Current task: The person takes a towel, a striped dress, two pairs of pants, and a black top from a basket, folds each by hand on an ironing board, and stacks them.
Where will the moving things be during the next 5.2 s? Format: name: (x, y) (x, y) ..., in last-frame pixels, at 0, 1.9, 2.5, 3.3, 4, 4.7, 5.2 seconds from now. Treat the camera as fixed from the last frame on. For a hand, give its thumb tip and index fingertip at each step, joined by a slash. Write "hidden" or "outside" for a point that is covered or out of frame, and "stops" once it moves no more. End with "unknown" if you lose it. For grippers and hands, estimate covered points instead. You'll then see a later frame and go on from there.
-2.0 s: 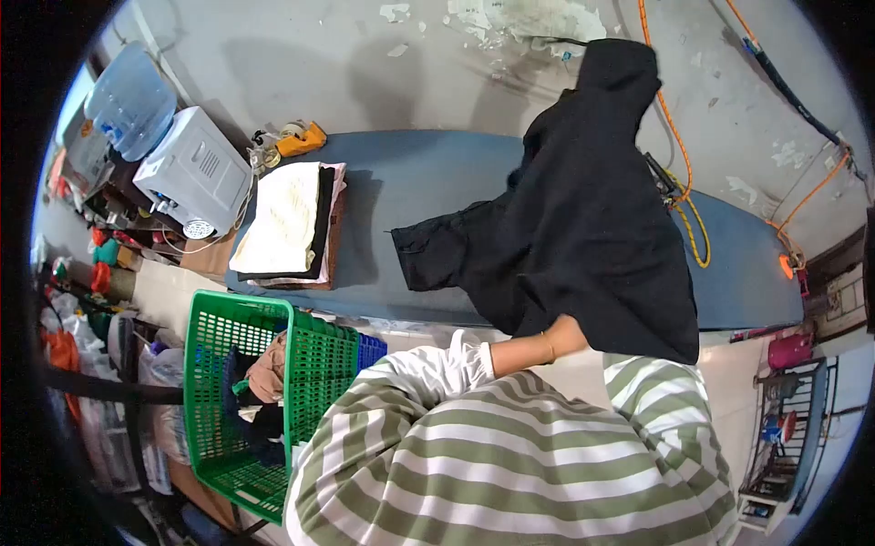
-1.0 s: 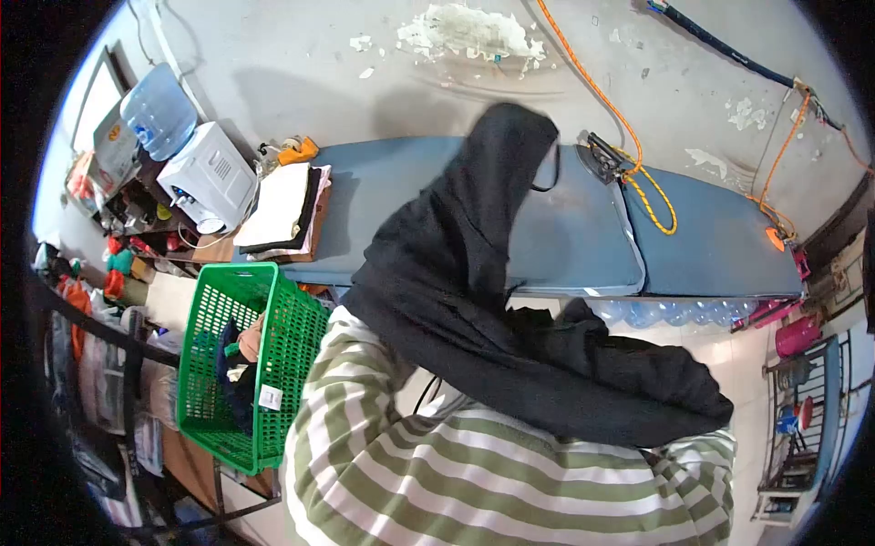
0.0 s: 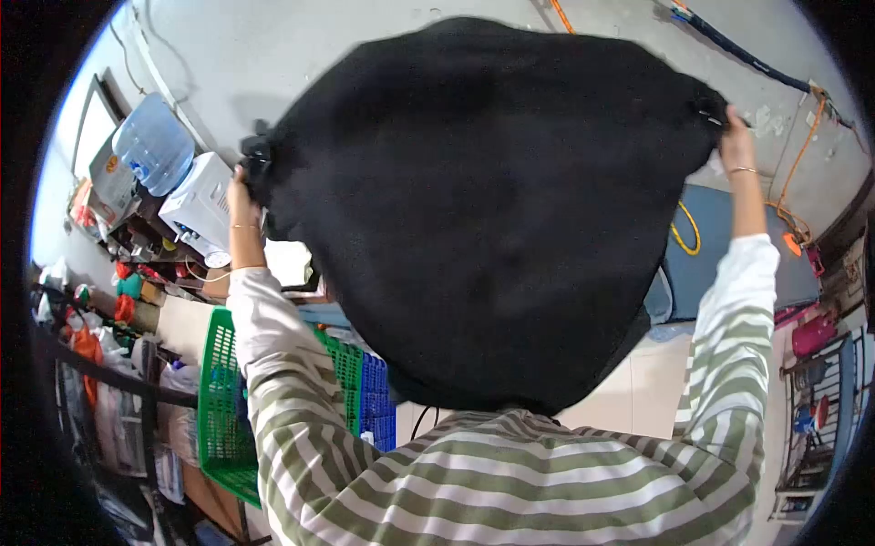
black top with ties: (485, 212) (487, 161) (439, 116) (453, 159) (470, 248) (487, 239) (474, 240)
left hand: (240, 167)/(255, 165) (349, 95)/(357, 102) (267, 39)/(271, 28) (258, 156)/(268, 156) (356, 264)/(354, 267) (402, 170)/(399, 175) (391, 177)/(385, 175)
right hand: (729, 109)/(713, 106) (663, 206)/(654, 204) (655, 52)/(645, 53) (710, 168)/(708, 165) (590, 248)/(593, 249) (569, 158)/(571, 167) (557, 172)/(554, 165)

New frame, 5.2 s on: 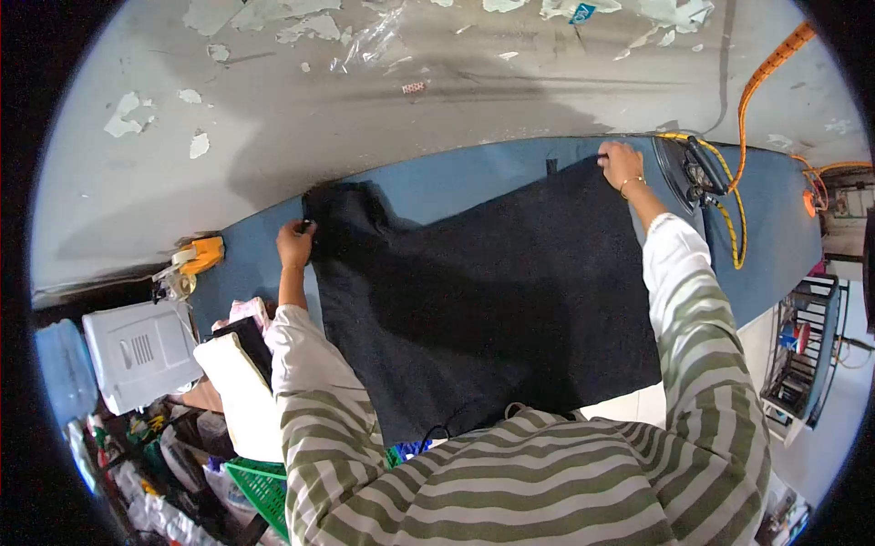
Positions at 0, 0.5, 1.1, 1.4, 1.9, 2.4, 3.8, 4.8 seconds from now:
black top with ties: (485, 307) (496, 314) (510, 345) (487, 320) (495, 328) (502, 314) (495, 314) (484, 328)
left hand: (314, 227)/(303, 222) (350, 371)/(327, 362) (382, 446)/(377, 437) (370, 444)/(350, 440) (406, 457)/(408, 450) (469, 468)/(464, 462) (394, 439)/(389, 434) (359, 426)/(382, 420)
right hand: (603, 168)/(596, 150) (646, 314)/(662, 291) (660, 391)/(678, 376) (645, 382)/(654, 370) (656, 389)/(656, 383) (668, 391)/(669, 376) (644, 306)/(640, 294) (455, 425)/(436, 426)

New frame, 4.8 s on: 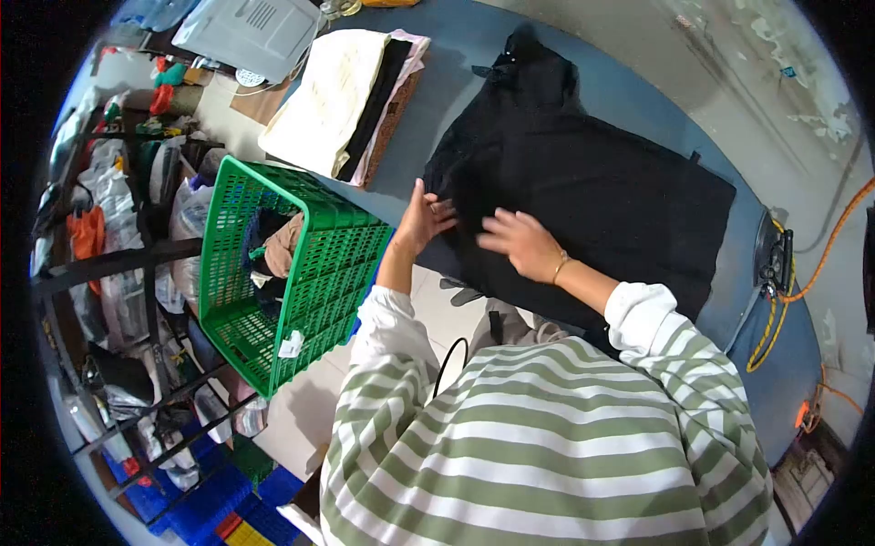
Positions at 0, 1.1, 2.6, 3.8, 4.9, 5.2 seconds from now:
black top with ties: (581, 205) (598, 197) (549, 255) (578, 263) (484, 231) (496, 234)
left hand: (422, 179)/(441, 197) (498, 43)/(501, 45) (431, 187)/(456, 202) (619, 307)/(636, 276) (406, 202)/(419, 205) (461, 169)/(464, 143)
right hand: (513, 242)/(495, 231) (736, 211)/(739, 204) (527, 224)/(526, 228) (683, 327)/(702, 327) (500, 259)/(514, 225) (546, 275)/(579, 258)

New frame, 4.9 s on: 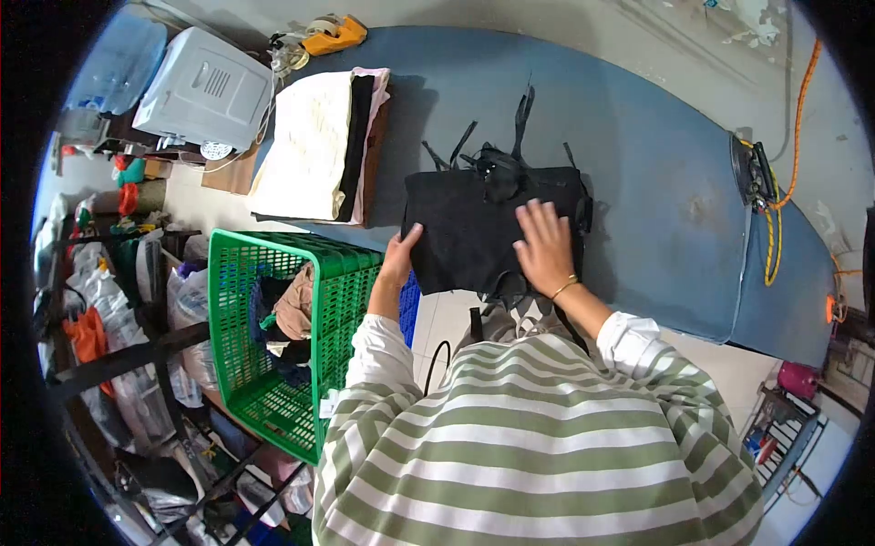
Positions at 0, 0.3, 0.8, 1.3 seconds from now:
black top with ties: (495, 229) (509, 227) (549, 194) (559, 108)
left hand: (412, 225)/(423, 226) (459, 176)/(457, 150) (543, 93)/(559, 88) (489, 181)/(502, 173)
right hand: (519, 249)/(524, 213) (564, 253)/(588, 228) (610, 208)/(620, 191) (627, 186)/(608, 163)

